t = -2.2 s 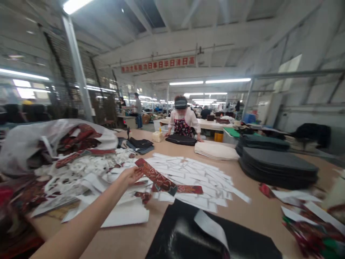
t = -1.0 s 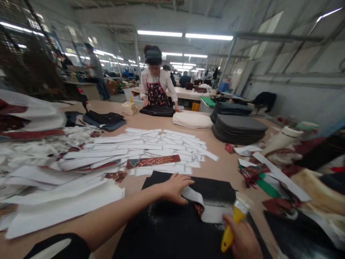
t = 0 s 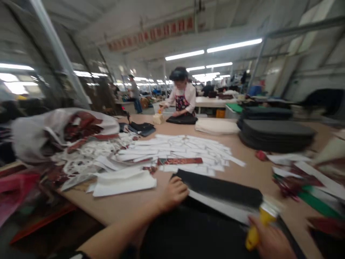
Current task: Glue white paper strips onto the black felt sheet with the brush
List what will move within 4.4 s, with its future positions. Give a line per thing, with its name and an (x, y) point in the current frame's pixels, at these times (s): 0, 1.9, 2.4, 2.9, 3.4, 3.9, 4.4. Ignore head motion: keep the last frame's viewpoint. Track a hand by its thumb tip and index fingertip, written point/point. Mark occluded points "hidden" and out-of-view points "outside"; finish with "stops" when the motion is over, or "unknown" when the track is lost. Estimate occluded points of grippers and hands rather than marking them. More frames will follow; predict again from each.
yellow-handled glue brush: hidden (297, 233) hidden outside (269, 216) (209, 196) (178, 179)
white-backed patterned strip: (221, 207) (209, 212) stops

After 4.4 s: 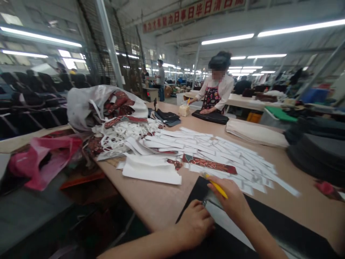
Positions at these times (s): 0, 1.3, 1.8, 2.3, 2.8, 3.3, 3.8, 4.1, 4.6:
yellow-handled glue brush: (215, 186) (174, 185) (175, 180) (235, 235) outside outside outside outside outside
white paper strip: hidden (149, 173) (46, 162) (220, 238) (264, 242) (259, 245) (258, 244) (249, 237) (251, 237)
left hand: (212, 225)/(210, 221) (148, 169)/(149, 169) (78, 155)/(72, 153) (218, 189)/(210, 185) (220, 201)/(215, 202) (212, 206)/(211, 209) (212, 207)/(210, 211) (213, 206)/(208, 209) (214, 208)/(218, 201)
right hand: (210, 187)/(207, 181) (176, 189)/(170, 184) (174, 186)/(170, 183) (217, 236)/(216, 217) outside outside outside outside outside/(311, 257)

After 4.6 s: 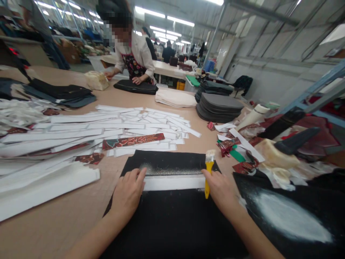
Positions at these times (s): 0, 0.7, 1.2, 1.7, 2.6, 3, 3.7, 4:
yellow-handled glue brush: (208, 174) (214, 182) (141, 179) (153, 170) (212, 176) (238, 179) (230, 182) (229, 182)
left hand: (142, 182)/(146, 173) (157, 196)/(159, 188) (167, 203)/(163, 190) (169, 202)/(163, 191) (184, 189)/(183, 189) (200, 187)/(199, 189) (211, 179)/(210, 181) (214, 179)/(212, 180)
right hand: (210, 179)/(201, 172) (221, 177)/(218, 179) (137, 177)/(139, 178) (150, 169)/(152, 171) unknown

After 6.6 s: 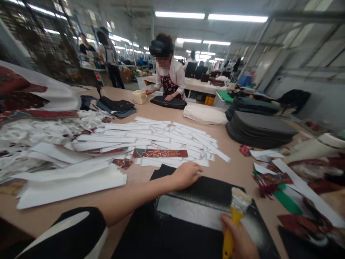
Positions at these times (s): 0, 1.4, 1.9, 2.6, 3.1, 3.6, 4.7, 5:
yellow-handled glue brush: hidden (207, 206) (341, 173) (182, 193) (247, 216) (229, 205) (152, 198) (109, 179)
white-backed patterned strip: (199, 214) (193, 210) (317, 200) (271, 206) stops
left hand: (198, 176)/(202, 174) (170, 222)/(168, 224) (170, 225)/(173, 220) (171, 228)/(170, 227) (171, 227)/(171, 225) (170, 230)/(173, 224) (95, 182)/(101, 175) (88, 175)/(92, 174)

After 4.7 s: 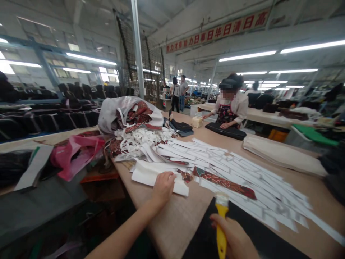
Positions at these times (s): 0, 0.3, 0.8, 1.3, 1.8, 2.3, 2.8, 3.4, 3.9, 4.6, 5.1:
yellow-handled glue brush: (222, 224) (181, 184) (176, 184) (206, 190) outside outside outside (195, 194) (184, 193) (184, 189) (247, 251)
white paper strip: hidden (154, 175) (94, 114) (191, 181) (256, 246) (275, 228) outside hidden hidden hidden outside
white paper strip: hidden hidden hidden hidden hidden hidden hidden (159, 176) (156, 176) (97, 128) (227, 234)
left hand: (173, 182)/(177, 178) (167, 174)/(168, 174) (104, 116)/(103, 116) (189, 169)/(185, 167) (222, 185)/(215, 181) (230, 207)/(221, 202) (197, 199)/(196, 198) (173, 192)/(174, 191) (171, 185)/(173, 189) (101, 133)/(95, 130) (217, 193)/(211, 192)
right hand: (215, 224)/(203, 213) (183, 191)/(175, 186) (180, 191)/(173, 186) (195, 189)/(198, 182) outside outside outside (195, 200)/(188, 194) (184, 197)/(178, 192) (185, 195)/(179, 191) (231, 252)/(230, 235)

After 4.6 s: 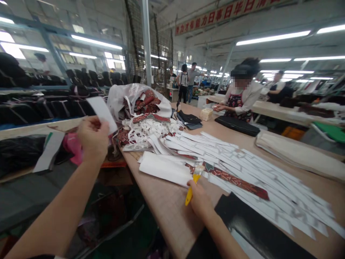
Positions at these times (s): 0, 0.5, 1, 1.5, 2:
yellow-handled glue brush: (193, 184) outside outside outside outside
white paper strip: (105, 117) (246, 241) outside outside outside
left hand: (110, 123)/(103, 119) (236, 196)/(228, 194) (246, 240)/(241, 239) (239, 243)/(238, 233) (237, 241)/(240, 234)
right hand: (193, 191)/(188, 186) (248, 258)/(245, 239) outside outside outside

